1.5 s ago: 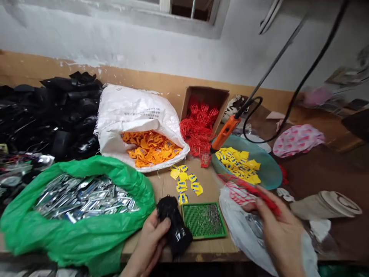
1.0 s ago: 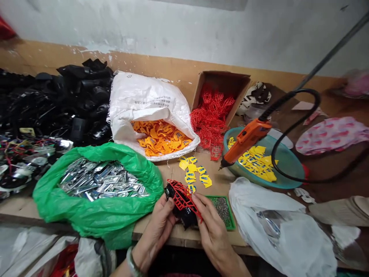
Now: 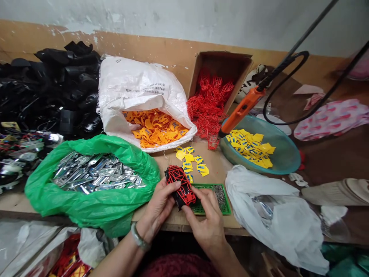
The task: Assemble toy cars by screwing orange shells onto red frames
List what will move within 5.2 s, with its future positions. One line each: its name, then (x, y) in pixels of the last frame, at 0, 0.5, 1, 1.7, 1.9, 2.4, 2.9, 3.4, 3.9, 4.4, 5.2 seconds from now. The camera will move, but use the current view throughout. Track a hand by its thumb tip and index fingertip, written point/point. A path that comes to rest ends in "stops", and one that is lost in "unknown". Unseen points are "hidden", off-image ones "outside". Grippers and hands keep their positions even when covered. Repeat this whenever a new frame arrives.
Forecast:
black toy car chassis: (177, 197) (181, 192) (176, 194) (170, 198) (165, 205) (166, 200) (164, 202) (168, 219) (167, 230) (175, 234) (178, 212)
red toy car frame: (180, 185) (186, 182) (179, 183) (173, 200) (166, 206) (168, 200) (165, 202) (169, 217) (170, 227) (160, 240) (164, 210)
orange toy car shell: hidden hidden hidden hidden hidden hidden (168, 129) (176, 190) (176, 194) (176, 206) (183, 189)
left hand: (182, 181)/(180, 175) (178, 175)/(180, 172) (182, 180)/(178, 173) (177, 197)/(171, 182) (170, 199)/(166, 185) (172, 206)/(172, 189) (167, 209)/(170, 190) (175, 200)/(175, 188) (173, 196)/(177, 199) (170, 209)/(179, 224) (174, 224)/(176, 192)
right hand: (188, 204)/(190, 188) (195, 194)/(197, 184) (188, 202)/(188, 191) (180, 202)/(178, 188) (174, 202)/(171, 194) (168, 136)/(168, 132) (167, 134)/(167, 130) (178, 187)/(173, 184) (182, 184)/(175, 181) (173, 206)/(170, 203) (182, 190)/(178, 191)

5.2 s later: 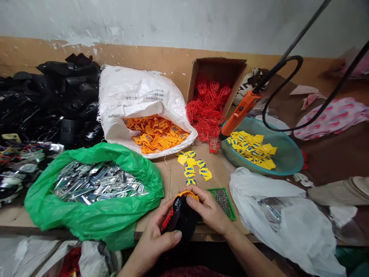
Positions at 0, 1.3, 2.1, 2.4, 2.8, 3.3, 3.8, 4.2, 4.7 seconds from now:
black toy car chassis: (183, 220) (171, 219) (172, 230) hidden hidden hidden (188, 272) (187, 269) (189, 268)
red toy car frame: (168, 219) (163, 222) (172, 225) (177, 257) (176, 259) (181, 258) (189, 257) (188, 254) (189, 254)
orange toy car shell: (186, 195) (175, 196) (182, 207) (179, 226) (178, 224) (183, 221) (189, 218) stops
orange electric screwdriver: (240, 114) (240, 114) (240, 114) (240, 114) (240, 114) (251, 140) (269, 176) (259, 176) (258, 177)
left hand: (180, 233)/(180, 199) (170, 226)/(172, 195) (178, 226)/(174, 196) (182, 220)/(186, 223) (182, 218)/(183, 220) (185, 220)/(186, 217) (191, 219)/(192, 216) stops
right hand: (186, 196)/(181, 198) (192, 193)/(188, 193) (185, 215)/(183, 208) (185, 235)/(179, 216) (228, 173)/(242, 159) (223, 150)/(229, 139) (226, 178)/(229, 172) (222, 178)/(223, 173) (221, 179)/(224, 176)

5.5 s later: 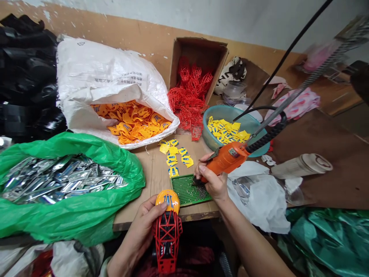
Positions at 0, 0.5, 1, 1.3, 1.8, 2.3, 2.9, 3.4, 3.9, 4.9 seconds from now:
black toy car chassis: (167, 248) (167, 248) (167, 249) (167, 248) (168, 247) (168, 253) (163, 249) (164, 249) (164, 251) (163, 255)
orange electric screwdriver: (226, 160) (227, 161) (238, 160) hidden hidden hidden (225, 185) (221, 187) (228, 187) hidden
left hand: (169, 202)/(172, 198) (170, 202)/(172, 197) (170, 203)/(172, 199) (171, 203)/(172, 200) (172, 203)/(172, 201) (172, 206)/(172, 205) (165, 204)/(167, 200) (165, 204)/(166, 199) (165, 207)/(167, 199) (166, 210)/(167, 203)
right hand: (200, 166)/(203, 160) (201, 165)/(203, 160) (208, 161)/(210, 156) (203, 175)/(203, 168) (191, 186)/(192, 177) (187, 198)/(189, 186) (200, 185)/(200, 176) (197, 186)/(198, 178) (204, 179)/(205, 170) (171, 186)/(175, 180)

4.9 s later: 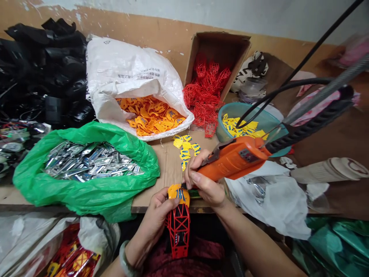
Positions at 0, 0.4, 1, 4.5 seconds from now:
red toy car frame: (179, 225) (178, 224) (176, 222) (190, 234)
orange toy car shell: (179, 195) (177, 194) (173, 192) (188, 207)
orange electric screwdriver: (232, 161) (252, 160) (238, 169) (258, 101)
left hand: (183, 198)/(182, 193) (180, 197)/(180, 192) (174, 196)/(176, 190) (195, 217)/(184, 191)
right hand: (192, 173)/(195, 168) (213, 168)/(213, 160) (208, 175)/(210, 169) (242, 176)/(238, 170)

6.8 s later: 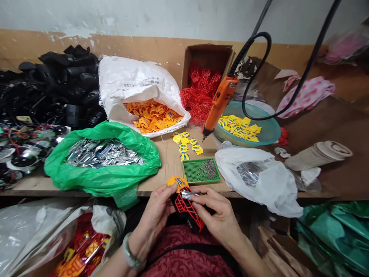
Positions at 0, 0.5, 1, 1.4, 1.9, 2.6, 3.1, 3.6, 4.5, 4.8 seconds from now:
black toy car chassis: (189, 219) (179, 200) (177, 198) (178, 190) (180, 188) (181, 188) (177, 189) (181, 192) (179, 200) (179, 202)
red toy car frame: (188, 208) (185, 190) (186, 186) (188, 185) (189, 188) (190, 189) (187, 190) (192, 195) (190, 203) (190, 205)
orange toy car shell: (178, 183) (174, 180) (172, 179) (176, 178) (178, 176) (179, 177) (177, 177) (180, 179) (179, 175) (179, 174)
orange electric screwdriver: (220, 105) (220, 105) (220, 105) (220, 105) (220, 105) (220, 105) (220, 105) (220, 105) (223, 97) (224, 114)
silver toy car side panel: (191, 195) (187, 197) (185, 194) (187, 192) (188, 195) (190, 199) (184, 198) (188, 200) (181, 196) (180, 195)
left hand: (181, 183)/(183, 185) (181, 181)/(183, 183) (180, 180)/(181, 182) (188, 190)/(182, 182) (187, 191)/(184, 185) (189, 192)/(183, 188) (184, 191)/(179, 189) (189, 192)/(185, 189) unknown
right hand: (196, 202)/(187, 198) (193, 203)/(185, 202) (191, 203)/(181, 199) (192, 202)/(184, 199) (191, 203)/(186, 202) (188, 203)/(187, 196) (185, 204)/(183, 195) (190, 197)/(187, 191) (213, 106)/(228, 95) (213, 127)/(216, 119)

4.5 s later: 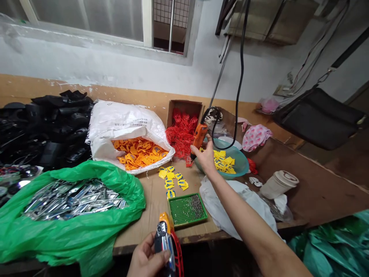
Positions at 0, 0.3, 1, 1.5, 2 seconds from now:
orange electric screwdriver: (198, 140) (200, 155) (212, 183) (210, 184) (209, 183)
right hand: (192, 146)/(203, 137) (194, 164)/(195, 157) (194, 187)/(195, 184) stops

